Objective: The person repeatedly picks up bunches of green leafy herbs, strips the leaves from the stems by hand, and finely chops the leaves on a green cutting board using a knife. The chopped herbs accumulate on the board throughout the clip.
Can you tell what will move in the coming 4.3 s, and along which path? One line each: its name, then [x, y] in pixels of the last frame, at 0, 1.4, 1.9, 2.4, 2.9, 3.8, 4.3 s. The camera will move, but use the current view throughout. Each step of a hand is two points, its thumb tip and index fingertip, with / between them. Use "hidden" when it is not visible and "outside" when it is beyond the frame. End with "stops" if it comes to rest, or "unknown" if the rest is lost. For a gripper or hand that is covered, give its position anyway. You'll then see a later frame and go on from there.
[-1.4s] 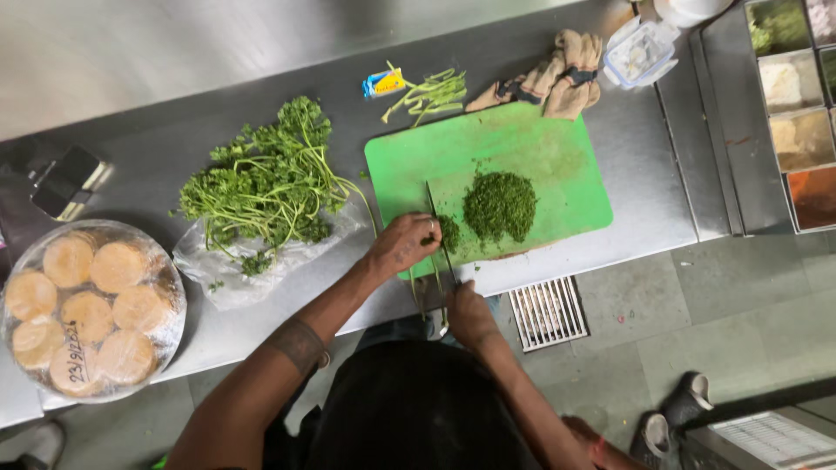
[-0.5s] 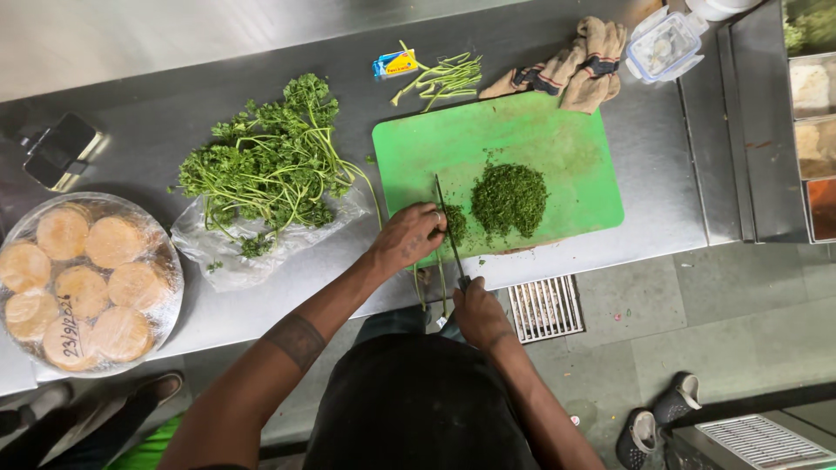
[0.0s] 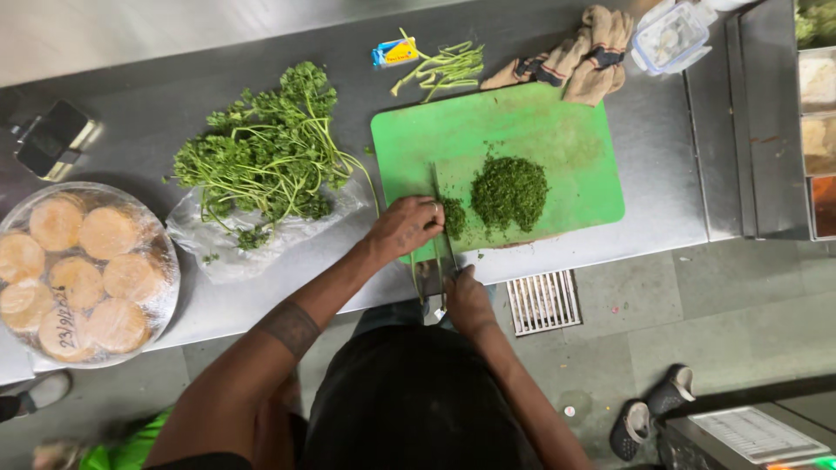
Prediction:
black-handled kitchen knife: [445, 228] [445, 224] [470, 206] [440, 222] [472, 214] [504, 226] [465, 236]
pile of chopped herbs: [509, 193] [509, 193] [503, 193] [498, 194] [508, 195] [531, 196] [514, 195]
bunch of trimmed herb stems: [427, 255] [423, 254] [418, 247] [413, 244] [399, 253] [340, 280] [341, 283]
left hand: [440, 231]/[437, 226] [437, 229]/[434, 225] [433, 229]/[427, 220] [432, 228]/[423, 217] [411, 237]/[405, 232] [361, 277]/[366, 252] [378, 279]/[358, 254]
right hand: [456, 284]/[477, 274] [453, 273]/[468, 274] [473, 266]/[484, 267] [455, 278]/[469, 283] [481, 271]/[494, 273] [528, 268]/[528, 267] [499, 263]/[513, 263]

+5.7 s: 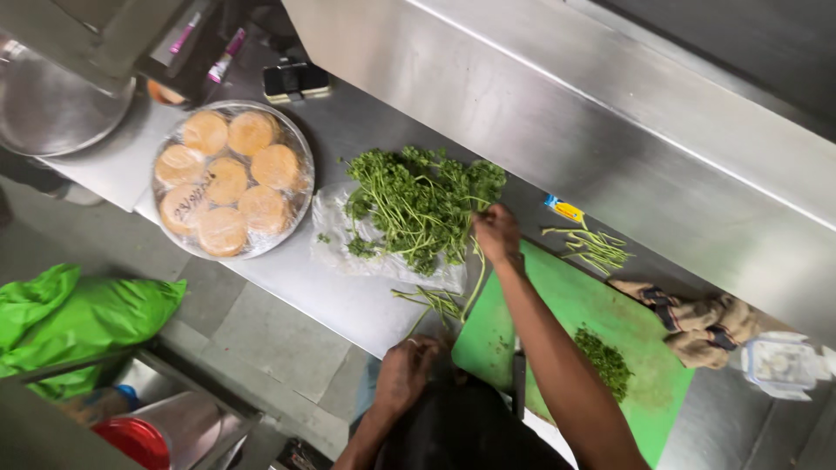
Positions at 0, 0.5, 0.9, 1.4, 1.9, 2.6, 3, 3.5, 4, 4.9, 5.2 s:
small bunch of leafy parsley: [486, 209] [437, 270] [428, 289] [412, 293] [400, 310] [410, 321] [399, 316] [417, 319] [420, 321] [379, 321] [323, 327]
left hand: [433, 350]/[433, 347] [433, 297]/[448, 305] [429, 317]/[438, 308] [411, 318]/[417, 314] [422, 325]/[428, 330] [393, 324]/[405, 325] [401, 325]/[418, 329] [423, 335]/[435, 347] [417, 342]/[421, 357] [380, 344]/[387, 348] [326, 338]/[345, 348]
right hand: [472, 215]/[477, 217] [451, 314]/[461, 306] [448, 331]/[442, 320] [442, 327]/[435, 321] [441, 339]/[438, 334] [461, 332]/[461, 324] [451, 346]/[450, 341] [434, 366]/[441, 346] [426, 341]/[429, 322] [396, 316]/[398, 301] [330, 254]/[330, 238]

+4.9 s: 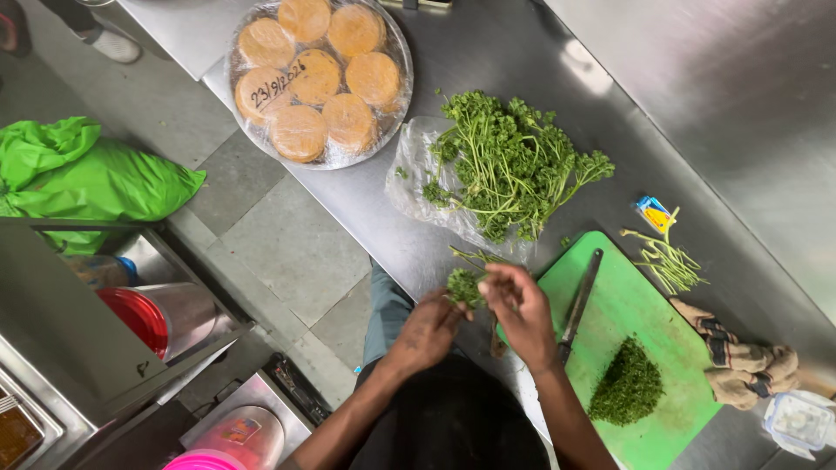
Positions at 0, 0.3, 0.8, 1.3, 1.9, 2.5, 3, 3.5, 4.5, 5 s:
small bunch of leafy parsley: [464, 287] [396, 274] [416, 271] [503, 280] [521, 323] [439, 288] [390, 251] [455, 261] [510, 286] [462, 263]
left hand: [462, 310]/[464, 316] [399, 286]/[411, 301] [422, 279]/[438, 285] [508, 291]/[509, 308] [516, 337]/[503, 357] [440, 309]/[444, 324] [397, 263]/[409, 276] [460, 274]/[469, 293] [516, 305]/[523, 311] [464, 276]/[473, 286]
right hand: [485, 287]/[489, 273] [421, 202]/[425, 186] [471, 253]/[471, 242] [524, 305]/[534, 297] [522, 356]/[513, 317] [445, 260]/[447, 243] [457, 221]/[461, 208] [572, 324]/[579, 318] [577, 311]/[579, 301] [518, 247]/[523, 250]

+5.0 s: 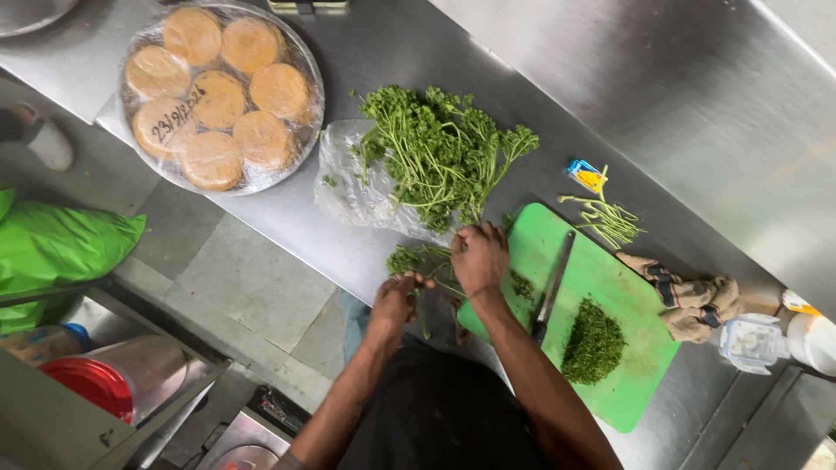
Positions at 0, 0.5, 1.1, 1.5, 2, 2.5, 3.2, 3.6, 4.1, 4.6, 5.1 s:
small bunch of leafy parsley: [404, 262] [449, 267] [422, 276] [364, 266] [336, 272] [341, 265] [333, 283] [414, 274] [477, 302] [475, 331] [402, 297]
left hand: [409, 275]/[419, 282] [452, 278]/[469, 286] [424, 289]/[438, 301] [372, 275]/[387, 280] [341, 281]/[358, 286] [346, 275]/[360, 279] [340, 291]/[359, 294] [421, 284]/[434, 292] [478, 320]/[483, 331] [473, 354]/[467, 362] [398, 313]/[408, 327]
right hand: [456, 235]/[460, 237] [465, 296]/[470, 293] [505, 219]/[510, 216] [505, 275]/[511, 264] [360, 177]/[363, 174] [400, 209]/[410, 197] [365, 207]/[366, 204] [438, 291]/[439, 275] [489, 323]/[510, 298] [457, 319]/[467, 328] [397, 228]/[404, 208]

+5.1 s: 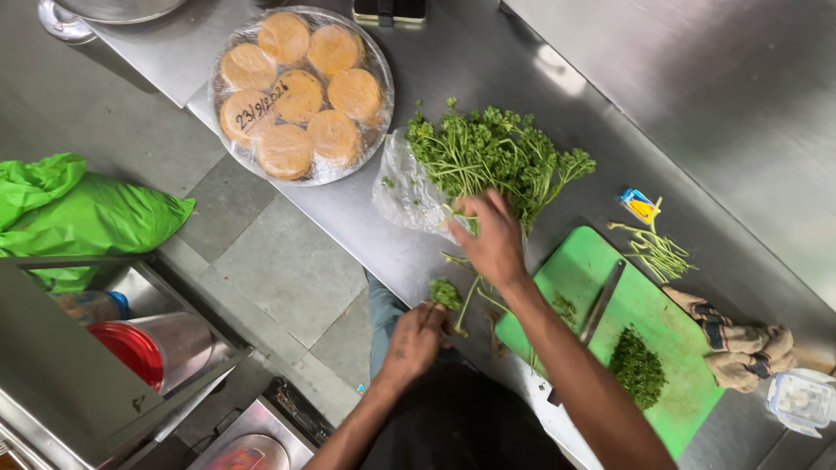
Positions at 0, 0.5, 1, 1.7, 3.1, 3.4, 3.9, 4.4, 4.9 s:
small bunch of leafy parsley: [445, 294] [396, 273] [465, 251] [478, 274] [498, 279] [489, 272] [506, 275] [526, 284] [551, 335]
branched parsley sprig: [464, 209] [438, 164] [504, 257] [513, 280] [526, 292] [551, 299] [552, 279] [537, 290] hidden
left hand: [441, 309]/[447, 325] [395, 284]/[419, 297] [462, 263]/[476, 274] [481, 289]/[494, 298] [497, 295]/[509, 306] [482, 285]/[494, 295] [504, 285]/[513, 295] [511, 291]/[509, 296] [532, 362]/[526, 363]
right hand: [452, 226]/[461, 208] [477, 155]/[474, 156] [499, 311]/[498, 294] [509, 318]/[504, 309] [512, 322]/[510, 328] [527, 318]/[514, 313] [535, 306]/[548, 298] [533, 317]/[547, 308] [531, 325]/[529, 331]

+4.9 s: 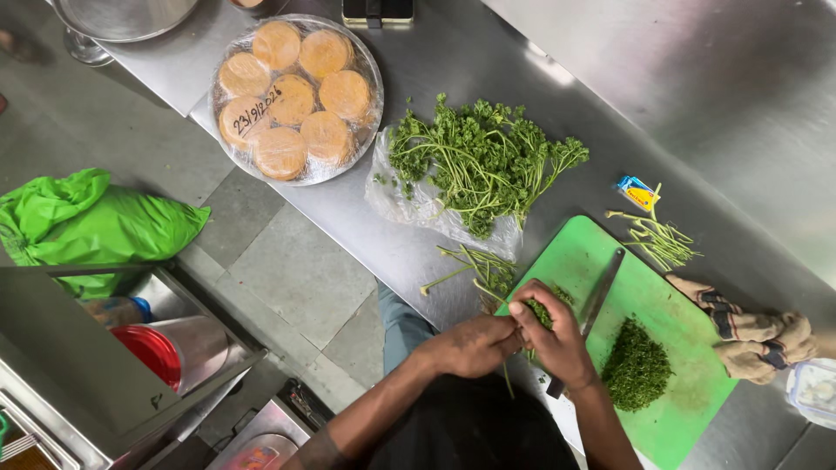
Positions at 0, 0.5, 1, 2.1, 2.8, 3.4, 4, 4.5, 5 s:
small bunch of leafy parsley: [536, 315] [492, 284] [400, 260] [422, 198] [400, 211] [398, 237] [450, 242] [470, 250] [476, 255]
long-stemmed parsley sprig: hidden hidden [408, 143] [462, 192] [517, 205] [501, 213] [495, 250] [505, 270] [530, 265]
left hand: [518, 342]/[514, 344] [474, 324]/[475, 300] [393, 277]/[396, 278] [414, 204]/[427, 206] [394, 223]/[406, 226] [395, 249]/[411, 256] [451, 258]/[468, 268] [469, 267]/[479, 272] [471, 273]/[476, 284]
right hand: [513, 304]/[513, 312] [473, 275]/[481, 283] [415, 169]/[421, 141] [476, 219]/[475, 216] [529, 245]/[526, 235] [505, 256]/[498, 245] [483, 299]/[488, 278] [492, 318]/[489, 296] [503, 303]/[511, 291]

